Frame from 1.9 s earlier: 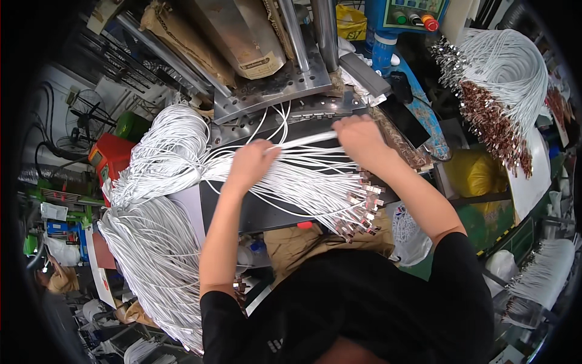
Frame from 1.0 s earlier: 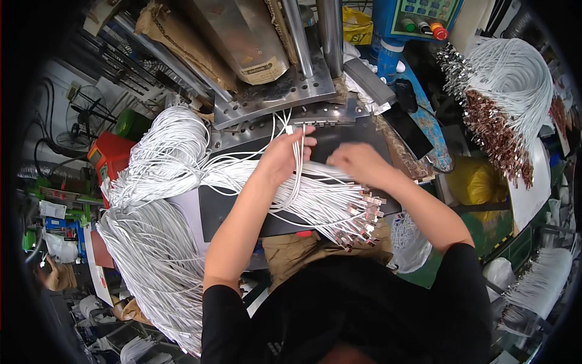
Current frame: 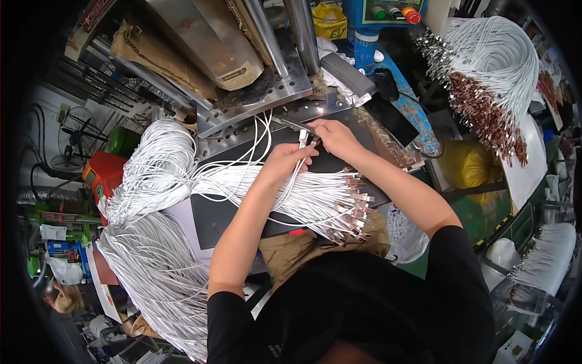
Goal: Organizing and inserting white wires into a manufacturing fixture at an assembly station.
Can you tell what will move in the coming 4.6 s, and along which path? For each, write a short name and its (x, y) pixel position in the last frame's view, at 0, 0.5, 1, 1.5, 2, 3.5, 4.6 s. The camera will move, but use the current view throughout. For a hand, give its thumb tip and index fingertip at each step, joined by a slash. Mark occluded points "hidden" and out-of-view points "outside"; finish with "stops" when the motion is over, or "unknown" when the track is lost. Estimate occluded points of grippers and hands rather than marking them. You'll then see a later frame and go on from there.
metal fixture bar: (295, 126) (296, 127) (297, 130) (301, 127) (307, 131) (299, 145) (255, 99)
small bunch of white cables: (263, 127) (263, 127) (263, 127) (263, 127) (263, 127) (260, 116) hidden
small bunch of white cables: (299, 161) (292, 161) (297, 160) (301, 159) (301, 160) (307, 172) (262, 131)
left hand: (312, 148)/(314, 154) (305, 147)/(309, 153) (311, 143)/(317, 152) (304, 142)/(309, 150) (306, 144)/(307, 152) (266, 125)/(272, 129) (283, 159)/(276, 166)
right hand: (315, 129)/(310, 128) (315, 136)/(311, 131) (313, 139)/(308, 133) (312, 138)/(309, 133) (315, 146)/(316, 137) (271, 68)/(270, 59) (283, 88)/(283, 81)

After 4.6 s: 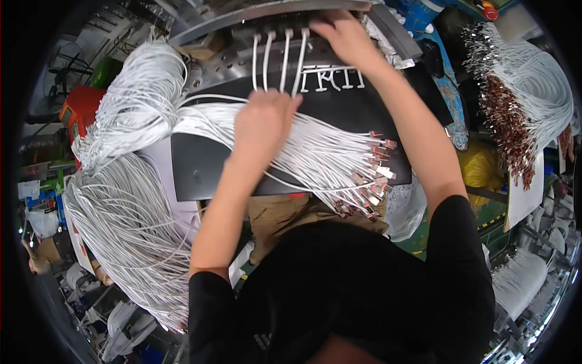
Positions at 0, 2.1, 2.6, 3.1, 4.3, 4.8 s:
small bunch of white cables: hidden hidden hidden hidden (321, 101) (288, 102)
left hand: (298, 104)/(286, 111) (242, 200)/(253, 203) (246, 191)/(257, 192) (253, 203)/(271, 208) (292, 121)/(280, 108) (250, 103)/(250, 101)
right hand: (315, 23)/(314, 16) (381, 204)/(385, 192) (394, 188)/(395, 177) (429, 172)/(420, 184) (434, 143)/(438, 135) (331, 97)/(322, 77)

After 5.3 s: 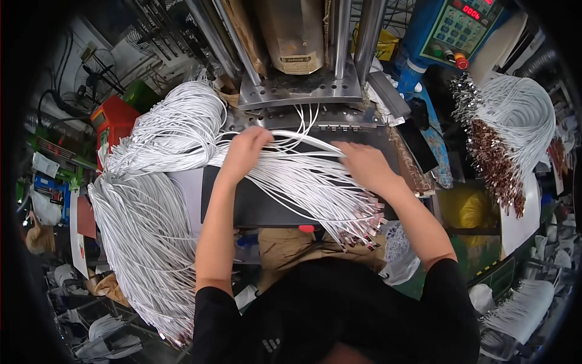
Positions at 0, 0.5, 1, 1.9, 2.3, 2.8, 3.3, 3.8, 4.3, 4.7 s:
metal fixture bar: (338, 128) (338, 128) (338, 128) (333, 125) (327, 128) (332, 132) (338, 133) (341, 127) (337, 140) (334, 144)
small bunch of white cables: (306, 121) (306, 121) (306, 121) (306, 121) (306, 121) (306, 121) (306, 121) (306, 121) (306, 121) (296, 109)
small bunch of white cables: (307, 140) (327, 179) (312, 153) (314, 160) (321, 157) (321, 159) (324, 159) (327, 155) (329, 164) (328, 171)
left hand: (274, 141)/(273, 142) (326, 170)/(326, 182) (327, 141)/(333, 146) (329, 148)/(328, 151) (337, 146)/(335, 153) (336, 149)/(334, 154) (332, 142)/(333, 150) (324, 138)/(325, 148) (329, 144)/(326, 157) (296, 101)/(302, 113)
right hand: (350, 156)/(344, 142) (353, 160)/(343, 147) (351, 161)/(344, 156) (348, 127)/(336, 128) (344, 133)/(337, 129) (339, 143)/(336, 136) (341, 145)/(341, 138) (348, 143)/(347, 135) (349, 152)/(351, 146) (321, 80)/(323, 73)

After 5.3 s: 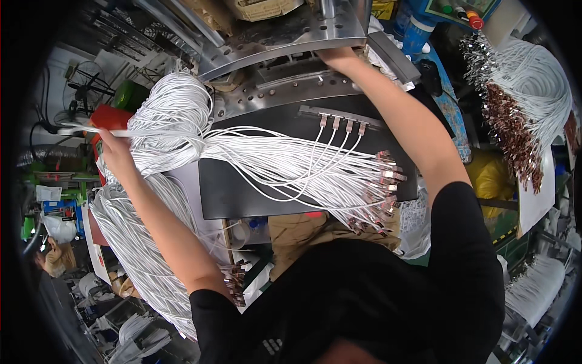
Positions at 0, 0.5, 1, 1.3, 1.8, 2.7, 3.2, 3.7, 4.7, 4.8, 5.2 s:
small bunch of white cables: (336, 146) (338, 139) (297, 70) (296, 59) (297, 90) stops
white plastic runner scrap: hidden (329, 104) (329, 104) (329, 104) (329, 104) (329, 104) (329, 104) (329, 104) (335, 109) (326, 108) (428, 195)
left hand: (115, 126)/(130, 131) (338, 161)/(337, 154) (319, 92)/(306, 99) (312, 73)/(306, 78) (286, 65)/(281, 48) (249, 214)/(259, 216) (264, 220)/(270, 222) (280, 221)/(289, 223) (364, 166)/(360, 138) (357, 164)/(353, 138) (245, 132)/(237, 128)
right hand: (306, 43)/(308, 31) (371, 121)/(366, 110) (311, 29)/(312, 26) (311, 34)/(307, 33) (292, 67)/(296, 50) (384, 211)/(387, 204) (402, 222)/(402, 208) (414, 202)/(410, 207) (327, 100)/(338, 93) (324, 107)/(334, 100) (425, 199)/(421, 200)

